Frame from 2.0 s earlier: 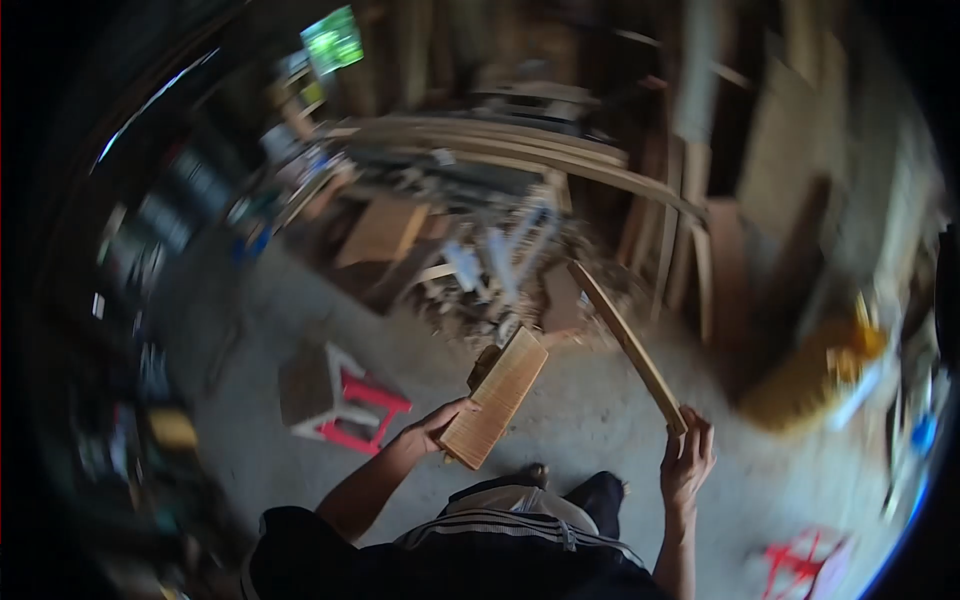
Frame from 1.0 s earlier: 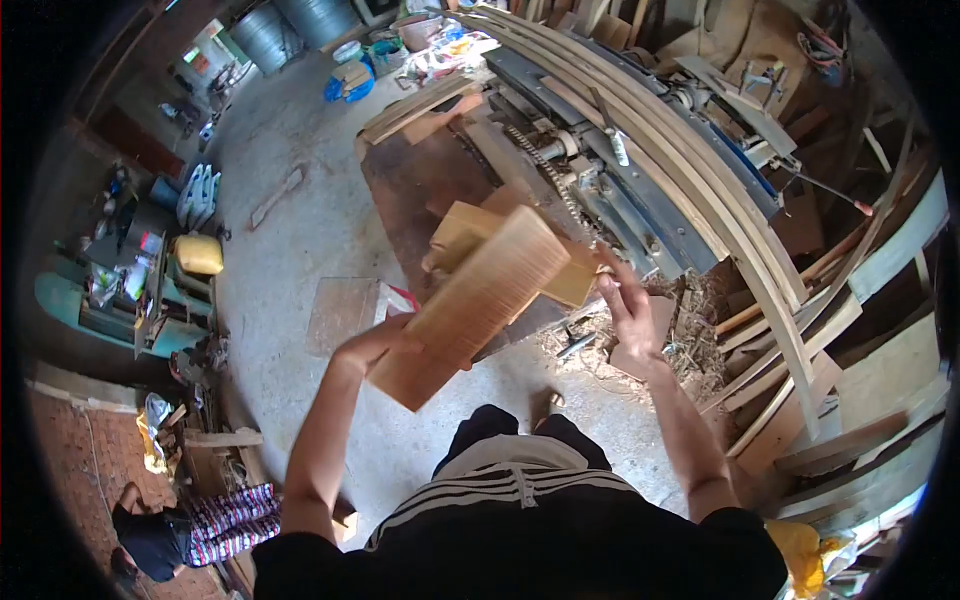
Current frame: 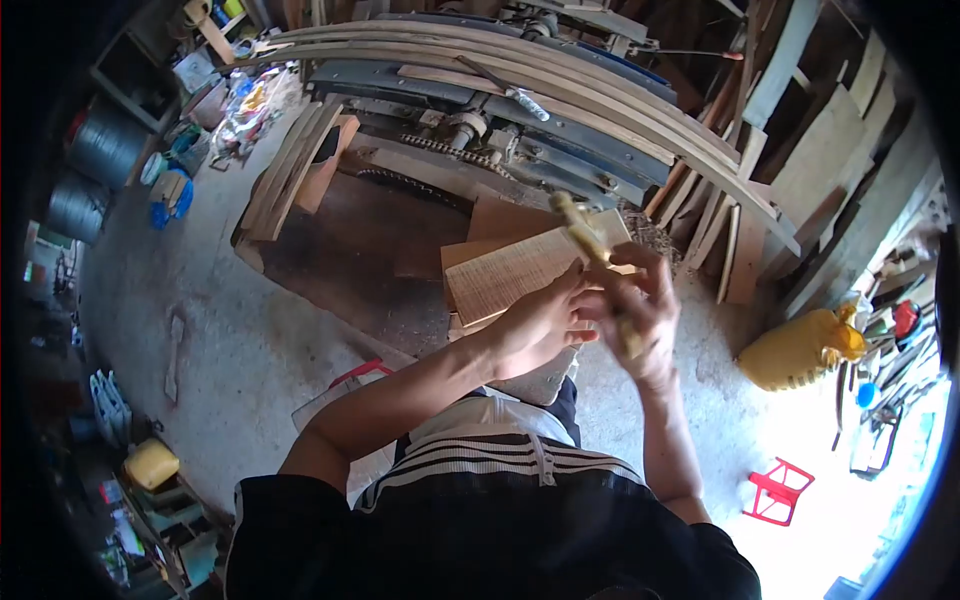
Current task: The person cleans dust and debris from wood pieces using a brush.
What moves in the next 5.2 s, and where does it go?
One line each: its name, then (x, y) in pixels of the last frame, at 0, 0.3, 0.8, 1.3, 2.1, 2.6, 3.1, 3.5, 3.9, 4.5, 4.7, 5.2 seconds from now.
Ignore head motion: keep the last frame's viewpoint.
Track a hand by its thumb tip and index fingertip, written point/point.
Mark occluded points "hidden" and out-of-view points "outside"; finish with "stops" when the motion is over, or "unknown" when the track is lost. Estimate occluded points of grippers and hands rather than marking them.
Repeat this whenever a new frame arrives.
plain light wooden board: (533, 267) (539, 270) (545, 258) (535, 287) (535, 271) (519, 273) stops
wide paintbrush with wooden handle: (595, 262) (634, 230) (484, 323) (661, 274) (668, 275) (633, 274) (563, 275) (509, 334) (645, 288) (660, 276) (508, 282) (627, 254)
left hand: (573, 267)/(612, 283) (489, 317)/(469, 248) (484, 318)/(467, 252) (452, 247)/(474, 286) (470, 309)/(450, 251) (472, 320)/(442, 253) (473, 321)/(442, 253) (472, 319)/(443, 253) (473, 317)/(447, 253) (471, 317)/(441, 248) (473, 320)/(433, 242) (472, 319)/(430, 242)
right hand: (587, 290)/(594, 270) (636, 224)/(636, 218) (479, 326)/(468, 305) (648, 253)/(651, 237) (669, 258)/(665, 250) (612, 267)/(606, 256) (560, 275)/(550, 259) (504, 329)/(496, 302) (628, 297)/(626, 275) (642, 273)/(644, 246) (508, 286)/(502, 256) (616, 261)/(616, 243)

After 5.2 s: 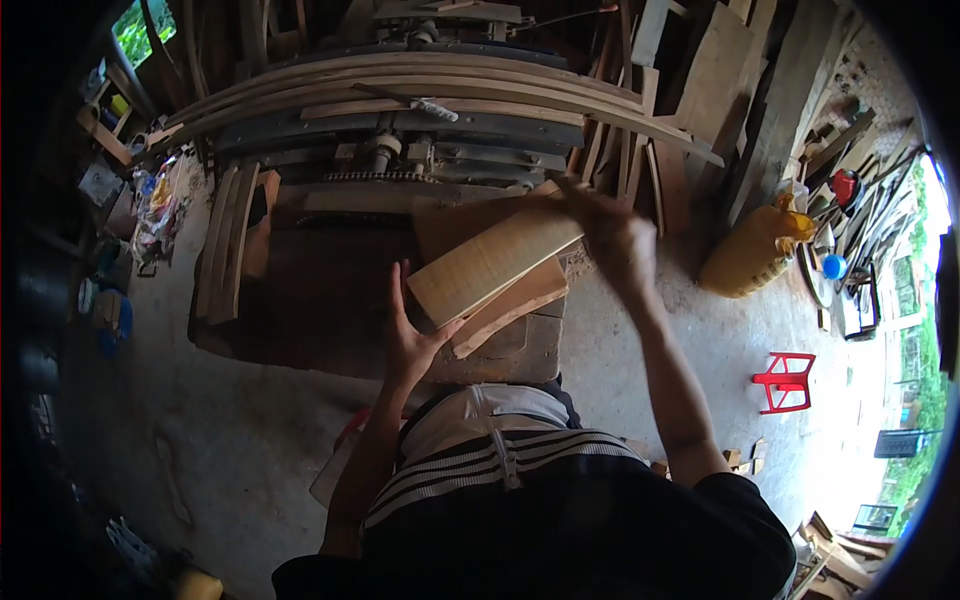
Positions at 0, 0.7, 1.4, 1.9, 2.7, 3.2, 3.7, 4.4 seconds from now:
wide paintbrush with wooden handle: (585, 210) (547, 290) (595, 266) (639, 229) (606, 198) (635, 229) (646, 236) (633, 207)
left hand: (460, 322)/(396, 263) (461, 322)/(404, 264) (461, 321)/(410, 265) (460, 321)/(412, 266) (459, 322)/(411, 269) (462, 320)/(413, 266) (435, 284)/(430, 283) (446, 297)/(439, 288)
right hand: (578, 219)/(571, 204) (547, 298)/(534, 264) (585, 269)/(578, 247) (620, 231)/(614, 215) (590, 196)/(584, 179) (617, 230)/(611, 214) (637, 229)/(636, 204) (612, 203)/(606, 192)

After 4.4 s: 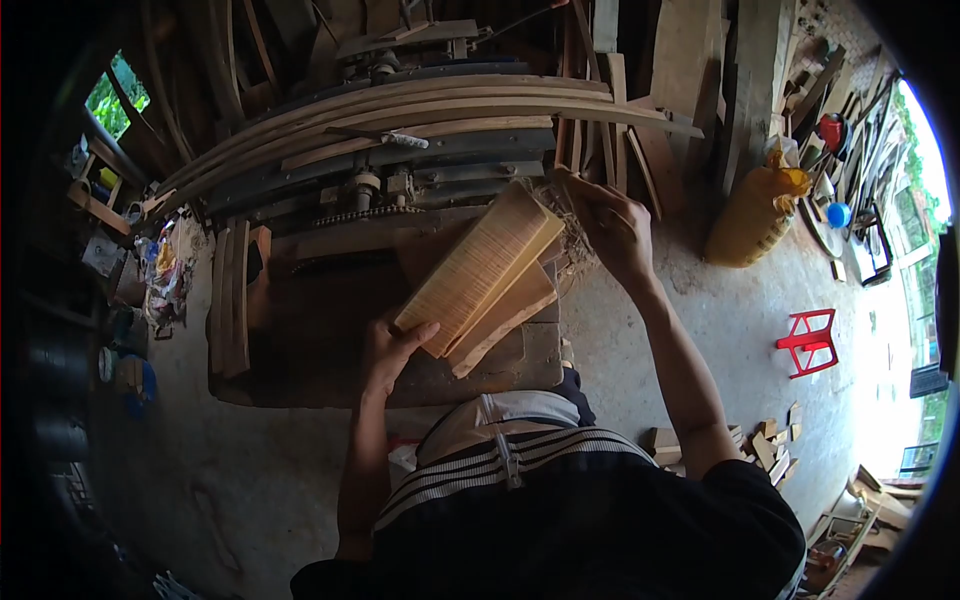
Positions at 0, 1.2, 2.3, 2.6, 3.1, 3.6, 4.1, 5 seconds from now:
plain light wooden board: (478, 268) (258, 359) (325, 344) stops
wooden board with a dark knot: (510, 279) (510, 279) (488, 267) (505, 254) (488, 268) (509, 258) (490, 266) (448, 276)
wide paintbrush with wooden handle: (593, 202) (604, 220) (589, 206) (459, 314) (586, 208) (515, 307) (590, 229) (571, 215)
left hand: (433, 323)/(427, 315) (271, 428)/(254, 423) (461, 343)/(403, 292) (463, 344)/(400, 294) (451, 342)/(413, 297) (453, 345)/(411, 287) (386, 310)/(408, 316) (415, 340)/(410, 315)
right hand: (569, 203)/(563, 193) (600, 215)/(598, 195) (579, 219)/(568, 198) (475, 322)/(448, 297) (577, 202)/(574, 184) (519, 316)/(507, 295) (585, 222)/(579, 199) (555, 224)/(544, 208)

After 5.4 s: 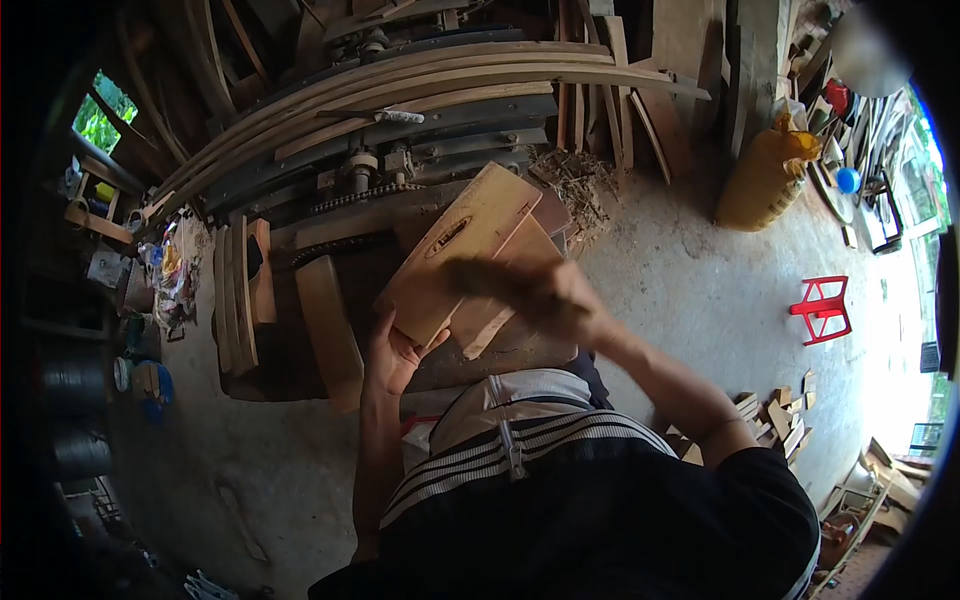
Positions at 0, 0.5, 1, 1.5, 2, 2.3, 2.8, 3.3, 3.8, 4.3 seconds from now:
wooden board with a dark knot: (459, 252) (459, 255) (458, 255) (455, 254) (453, 254) (458, 252) (382, 271) (316, 348) stops
wide paintbrush with wooden handle: (513, 286) (507, 256) (523, 230) (552, 188) (550, 202) (457, 301) (574, 201) (578, 193) (587, 227) (506, 260)
left hand: (392, 306)/(419, 294) (397, 305)/(414, 293) (396, 304)/(412, 291) (394, 303)/(412, 291) (394, 303)/(412, 291) (391, 303)/(410, 292) (344, 348)/(340, 338) (343, 420)/(324, 395) (467, 336)/(463, 326) (474, 332)/(473, 318)
right hand: (508, 290)/(488, 277) (502, 266)/(476, 238) (518, 245)/(495, 215) (540, 204)/(521, 185) (531, 203)/(516, 189) (468, 304)/(456, 294) (564, 193)/(556, 174) (567, 186)/(560, 161) (569, 219)/(559, 198) (499, 257)/(486, 246)

